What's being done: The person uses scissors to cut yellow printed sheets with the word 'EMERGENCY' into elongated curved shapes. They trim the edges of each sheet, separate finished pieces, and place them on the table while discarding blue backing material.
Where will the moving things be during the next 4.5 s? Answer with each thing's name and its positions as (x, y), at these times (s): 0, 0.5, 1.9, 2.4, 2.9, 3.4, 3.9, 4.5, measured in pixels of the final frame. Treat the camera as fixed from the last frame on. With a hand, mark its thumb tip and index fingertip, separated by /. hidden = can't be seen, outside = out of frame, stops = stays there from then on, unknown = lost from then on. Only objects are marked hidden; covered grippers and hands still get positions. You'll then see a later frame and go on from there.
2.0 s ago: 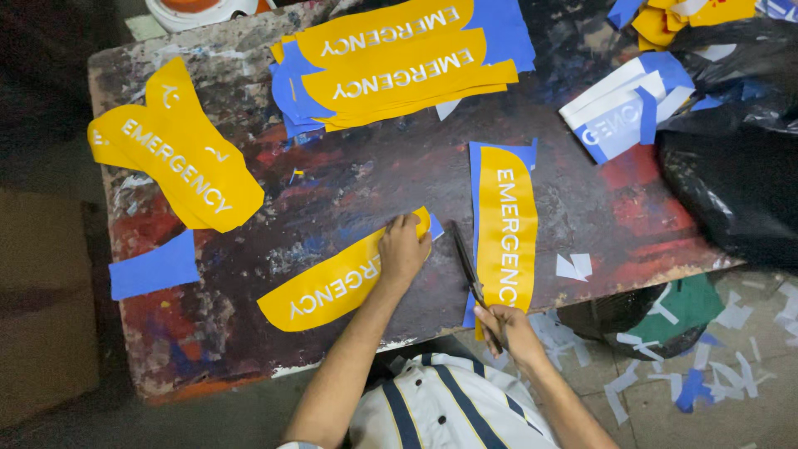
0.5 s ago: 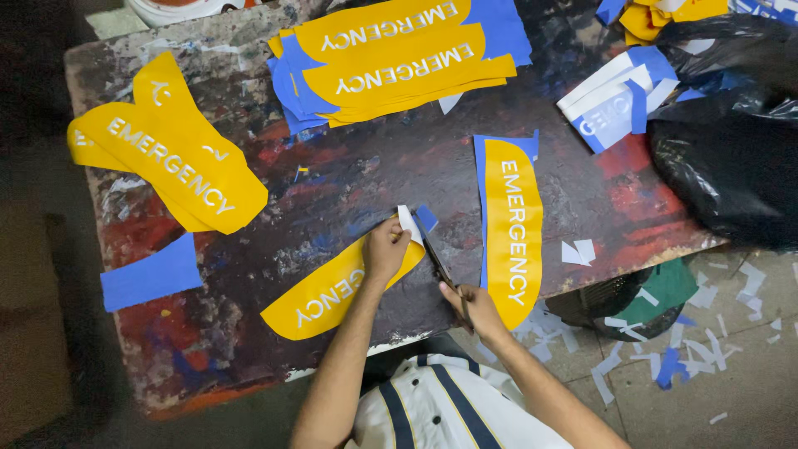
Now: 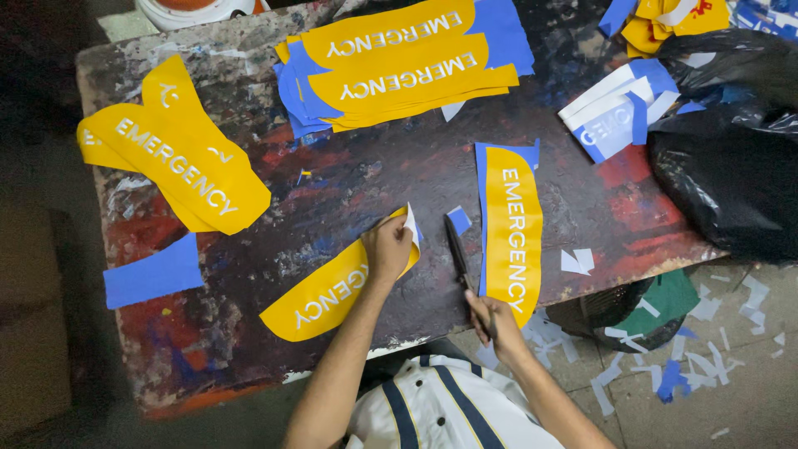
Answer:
large dark scissors: (468, 279) (514, 281) (484, 298) (465, 302) (452, 302) (441, 285) (457, 290) (477, 290)
yellow EMERGENCY sheet: (339, 287) (403, 243) (346, 277) (346, 278) (353, 275) (351, 275) (352, 278) (268, 211)
left hand: (407, 226)/(407, 220) (415, 327)/(415, 329) (430, 244)/(415, 230) (400, 242)/(402, 240) (413, 238)/(411, 233) (413, 237)/(413, 234) (390, 248)/(382, 241) (254, 201)/(245, 208)
right hand: (470, 294)/(476, 319) (517, 293)/(517, 318) (490, 315)/(494, 339) (473, 324)/(483, 349) (450, 310)/(461, 335) (440, 299)/(452, 324) (461, 303)/(468, 327) (484, 308)/(490, 334)

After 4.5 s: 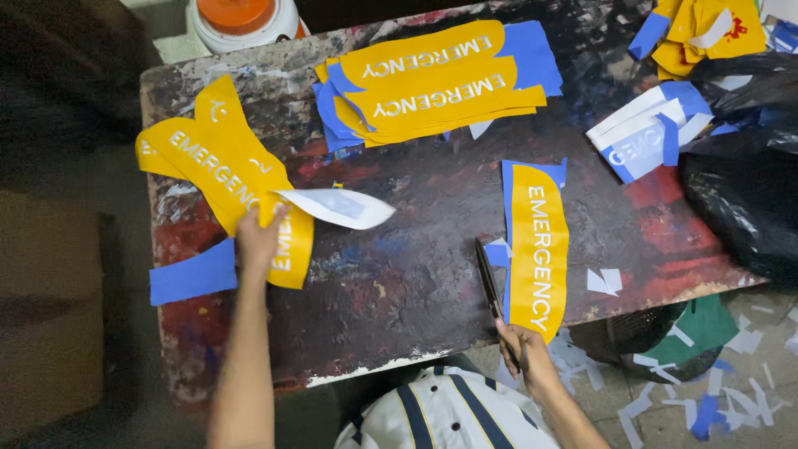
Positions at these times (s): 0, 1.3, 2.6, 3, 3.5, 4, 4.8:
large dark scissors: (495, 304) (578, 334) (517, 317) (502, 332) (501, 334) (500, 335) (500, 380)
yellow EMERGENCY sheet: (297, 220) (254, 172) stops
yellow EMERGENCY sheet: (539, 252) (522, 234) (436, 223) (433, 220) (432, 223) (428, 221) (423, 220)
left hand: (284, 210)/(275, 217) (486, 181)/(473, 176) (489, 303)/(465, 267) (466, 284)/(463, 254) (459, 285)/(469, 267) (457, 291)/(456, 274) (452, 290)/(453, 273)
right hand: (502, 322)/(507, 350) (577, 354)/(567, 377) (521, 339)/(524, 363) (507, 352)/(517, 380) (503, 353)/(515, 379) (504, 352)/(516, 379) (505, 410)/(514, 435)

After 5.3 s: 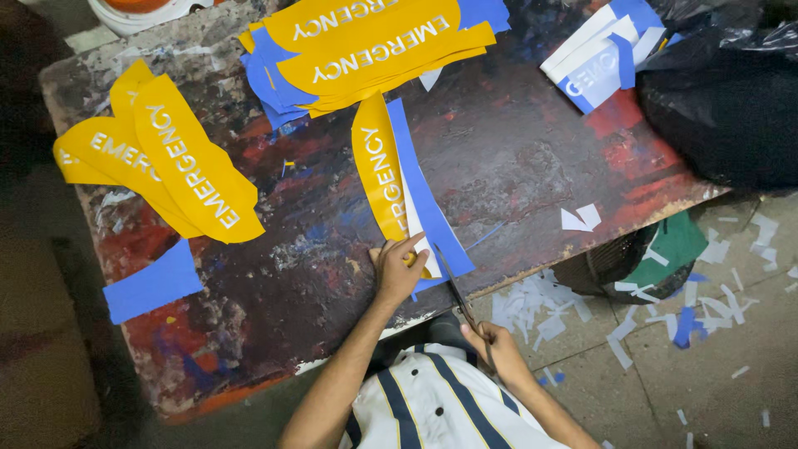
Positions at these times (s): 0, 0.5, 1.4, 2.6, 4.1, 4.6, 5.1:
large dark scissors: (464, 307) (463, 306) (459, 302) (448, 275) (447, 293) (445, 290) (441, 285)
yellow EMERGENCY sheet: (387, 186) (386, 186) (386, 186) (383, 191) (390, 213) stops
long blue backing strip: (423, 191) (422, 191) (422, 192) (418, 194) (420, 215) stops
left hand: (427, 254)/(425, 235) (427, 254)/(424, 235) (428, 255)/(421, 233) (426, 259)/(418, 235) (410, 244)/(400, 222) stops
right hand: (464, 326)/(479, 350) (464, 326)/(486, 351) (458, 323)/(478, 347) (448, 292)/(465, 317) (444, 309)/(460, 332) stops

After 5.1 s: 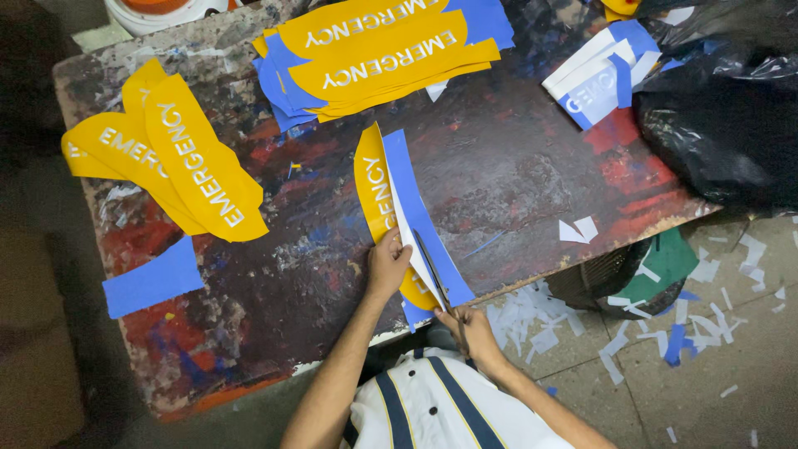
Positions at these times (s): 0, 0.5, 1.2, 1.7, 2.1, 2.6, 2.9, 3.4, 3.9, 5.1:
large dark scissors: (441, 289) (434, 275) (435, 274) (448, 296) (446, 309) (441, 299) (440, 298) (434, 285) (433, 283) (419, 240)
yellow EMERGENCY sheet: (389, 218) (395, 227) (396, 230) (401, 247) (402, 253) (399, 250) stops
long blue backing strip: (421, 220) (426, 220) (428, 219) (432, 238) (436, 249) (433, 246) (433, 245) (429, 240) (429, 238) (428, 225)
left hand: (409, 247)/(402, 228) (415, 258)/(409, 241) (408, 220)/(399, 223) (409, 245)/(403, 259) stops
right hand: (439, 310)/(456, 333) (435, 290)/(446, 318) (436, 291)/(447, 317) (451, 315)/(461, 337) (444, 328)/(458, 351) (438, 322)/(450, 348) (436, 322)/(452, 347) (431, 302)/(447, 328) (430, 302)/(446, 327) (414, 257)/(425, 282)

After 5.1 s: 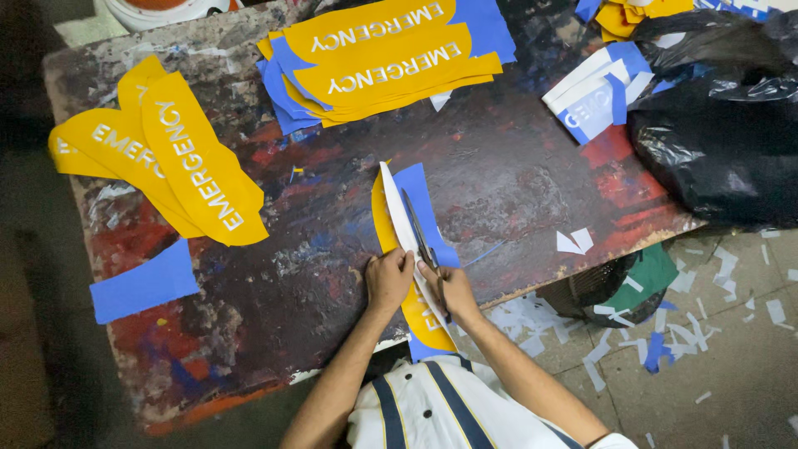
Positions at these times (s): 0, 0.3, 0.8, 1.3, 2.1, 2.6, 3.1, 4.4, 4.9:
large dark scissors: (425, 247) (424, 248) (418, 229) (422, 228) (543, 244) (513, 240) (516, 239) (526, 249) (520, 245)
yellow EMERGENCY sheet: (399, 258) (398, 258) (400, 259) (400, 256) (351, 189) (370, 247) (239, 136) (377, 256) (371, 255)
long blue backing strip: (433, 232) (433, 233) (429, 226) (433, 225) (601, 232) stops
left hand: (412, 253)/(405, 264) (411, 253)/(404, 264) (412, 253)/(404, 265) (420, 261)/(409, 264) (327, 185)/(323, 162) (354, 252)/(352, 244) (255, 189)/(242, 175) (449, 234)/(443, 229) (432, 223)/(427, 212)
right hand: (421, 264)/(430, 288) (420, 266)/(427, 287) (415, 242)/(428, 270) (422, 243)/(435, 267) (540, 257)/(538, 278) (513, 254)/(515, 275) (515, 254)/(518, 277) (526, 265)/(526, 286) (520, 263)/(521, 284)

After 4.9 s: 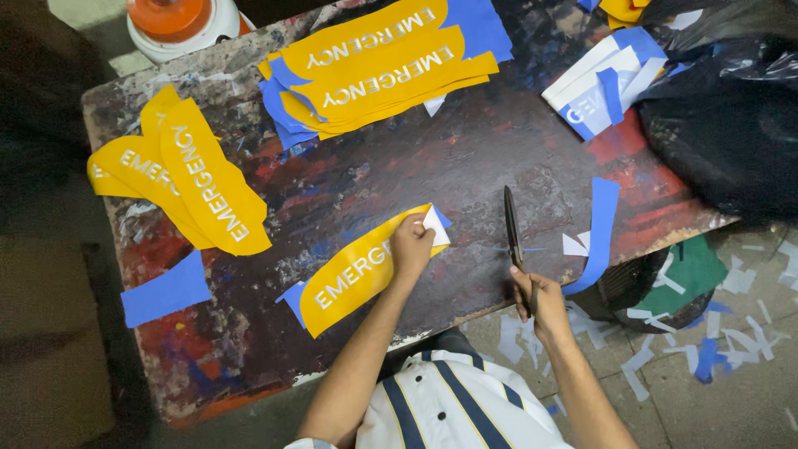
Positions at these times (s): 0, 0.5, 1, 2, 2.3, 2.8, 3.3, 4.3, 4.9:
large dark scissors: (516, 252) (483, 284) (457, 287) (446, 276) (444, 270) (496, 269) (502, 275) stops
yellow EMERGENCY sheet: (369, 263) (362, 268) (357, 271) (356, 270) (355, 270) (366, 269) (388, 245) (361, 255) (368, 281)
left hand: (429, 230)/(424, 219) (416, 232)/(407, 238) (417, 229)/(409, 228) (414, 229)/(405, 228) (414, 230)/(405, 229) (417, 211)/(411, 210) (397, 230)/(383, 193) (449, 273)/(440, 253) (433, 234)/(429, 204)
right hand: (516, 270)/(517, 292) (491, 304)/(502, 328) (459, 303)/(469, 329) (443, 292)/(457, 320) (443, 287)/(455, 313) (497, 285)/(496, 311) (503, 290)/(504, 318) (500, 293)/(503, 317) (503, 302)/(507, 327)

